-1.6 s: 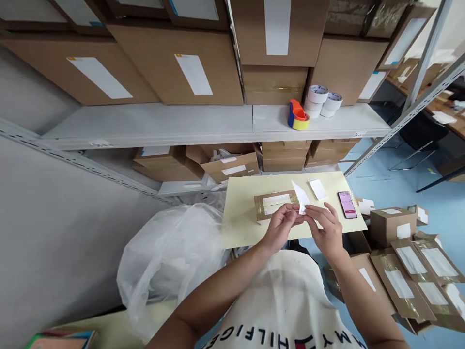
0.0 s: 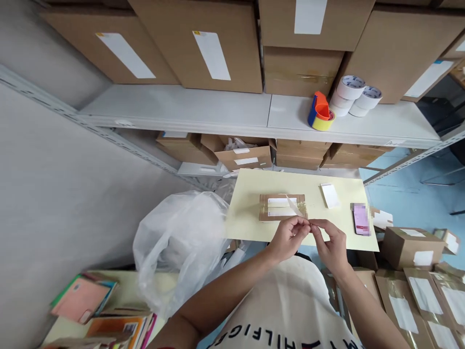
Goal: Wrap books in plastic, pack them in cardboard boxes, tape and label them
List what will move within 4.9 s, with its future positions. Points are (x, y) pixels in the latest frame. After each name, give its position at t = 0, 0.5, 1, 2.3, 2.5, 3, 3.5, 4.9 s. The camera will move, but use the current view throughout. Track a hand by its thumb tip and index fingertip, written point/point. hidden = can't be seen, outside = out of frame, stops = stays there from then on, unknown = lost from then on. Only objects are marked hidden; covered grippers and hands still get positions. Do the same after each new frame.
white adhesive label: (294, 207) (316, 213) (309, 210) (287, 215) (289, 213) (287, 215) (283, 214) (280, 206)
left hand: (313, 225)/(310, 230) (331, 225)/(326, 235) (326, 227)/(325, 237) (209, 150)/(206, 140) (252, 196)/(248, 181) (273, 215)/(270, 221) (269, 217)/(267, 217) (271, 214)/(268, 198)
right hand: (313, 226)/(306, 225) (330, 231)/(323, 231) (330, 229)/(322, 230) (299, 222)/(298, 227) (298, 218)/(298, 225) (304, 224)/(304, 214) (296, 215)/(293, 215) (290, 215)/(292, 201)

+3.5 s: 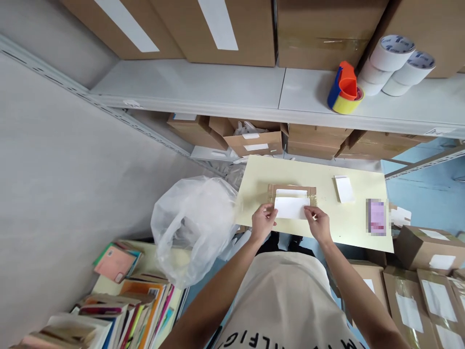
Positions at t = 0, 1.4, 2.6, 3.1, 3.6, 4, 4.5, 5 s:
white adhesive label: (291, 207) (289, 198) (300, 228) (359, 298) outside hidden hidden hidden
small taped cardboard box: (291, 197) (291, 197) (300, 228) (356, 295) outside outside hidden hidden
left hand: (277, 209)/(274, 209) (279, 205)/(276, 188) (287, 212)/(285, 203) (353, 270)/(351, 252) (430, 342)/(428, 320) (394, 300)/(392, 289) (320, 239)/(317, 228) (238, 260)/(237, 249)
right hand: (306, 210)/(302, 209) (299, 208)/(302, 193) (320, 244)/(322, 239) (386, 339)/(373, 327) outside outside (364, 258)/(364, 243) (274, 236)/(274, 226)

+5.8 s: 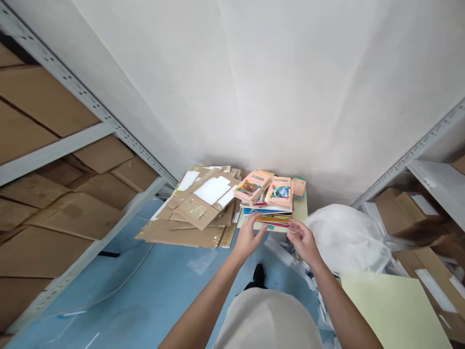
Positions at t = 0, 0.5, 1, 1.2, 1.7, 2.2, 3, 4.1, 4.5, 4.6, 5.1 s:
small pink picture book: (251, 186) (252, 188) (261, 202) (268, 209) (339, 256) outside outside outside outside outside outside
left hand: (265, 224)/(262, 213) (241, 194)/(240, 191) (246, 211)/(247, 209) (255, 215)/(257, 215) (323, 261)/(320, 262) outside outside outside outside outside outside
right hand: (287, 232)/(288, 220) (240, 210)/(253, 193) (264, 207)/(269, 206) (273, 216)/(279, 216) (354, 271)/(355, 271) outside outside outside outside outside outside

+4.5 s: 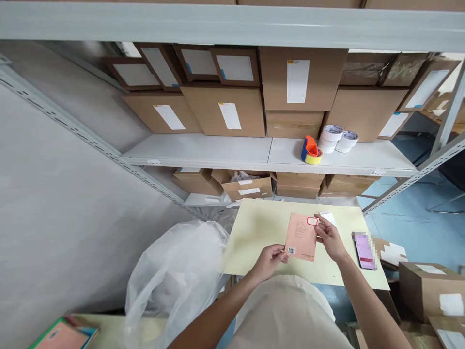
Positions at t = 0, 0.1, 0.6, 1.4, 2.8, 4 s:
small pink picture book: (302, 237) (302, 236) (303, 238) (307, 241) (253, 232) (252, 214)
left hand: (290, 253)/(291, 252) (290, 251)/(290, 251) (289, 250)/(289, 244) (299, 241)/(297, 245) (248, 240)/(249, 235) (245, 230)/(244, 222)
right hand: (316, 225)/(313, 215) (316, 224)/(313, 213) (315, 225)/(312, 211) (310, 221)/(307, 216) (259, 236)/(262, 232) (256, 229)/(259, 217)

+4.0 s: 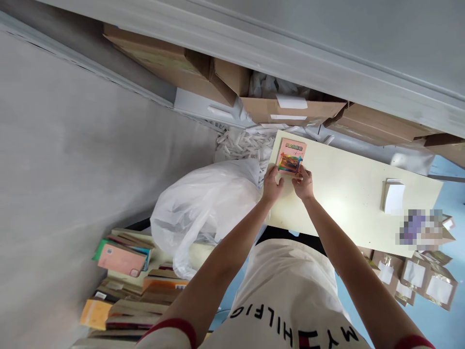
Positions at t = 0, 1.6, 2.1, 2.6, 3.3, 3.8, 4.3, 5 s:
orange and blue tape dispenser: outside outside outside outside (365, 202) (358, 195) (374, 200) (373, 201)
left hand: (280, 178)/(278, 166) (273, 305)/(268, 287) (439, 235)/(431, 215) outside (370, 220)/(368, 205) (357, 219)/(356, 196) (334, 232)/(329, 217) (222, 270)/(220, 264)
right hand: (294, 180)/(298, 163) (288, 297)/(285, 282) outside outside (373, 219)/(376, 208) (371, 215)/(373, 202) (371, 226)/(373, 212) (233, 270)/(224, 265)

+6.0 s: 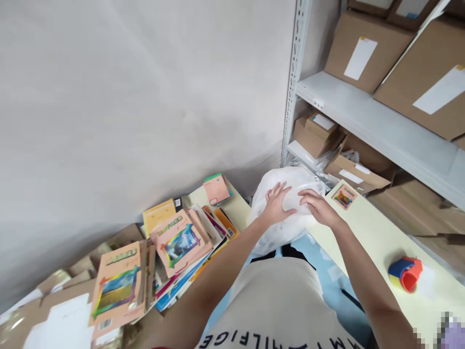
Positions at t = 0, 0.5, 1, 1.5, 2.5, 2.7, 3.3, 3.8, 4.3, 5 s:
small pink picture book: (344, 196) (344, 196) (344, 196) (344, 196) (344, 196) (344, 196) (344, 195) (357, 219) (366, 261) (364, 262)
translucent plastic wrap sheet: (294, 201) (326, 240) (357, 244) (362, 244) (332, 235) (332, 236) (330, 227) stops
left hand: (296, 211)/(290, 191) (320, 217)/(321, 215) (339, 225)/(332, 196) (332, 230)/(332, 218) (324, 245)/(326, 221) (325, 243)/(327, 220) (334, 202)/(335, 198) (347, 224)/(348, 220) (357, 267)/(360, 253) (354, 270)/(359, 259)
right hand: (305, 203)/(297, 207) (350, 238)/(356, 228) (402, 262)/(396, 263) unknown

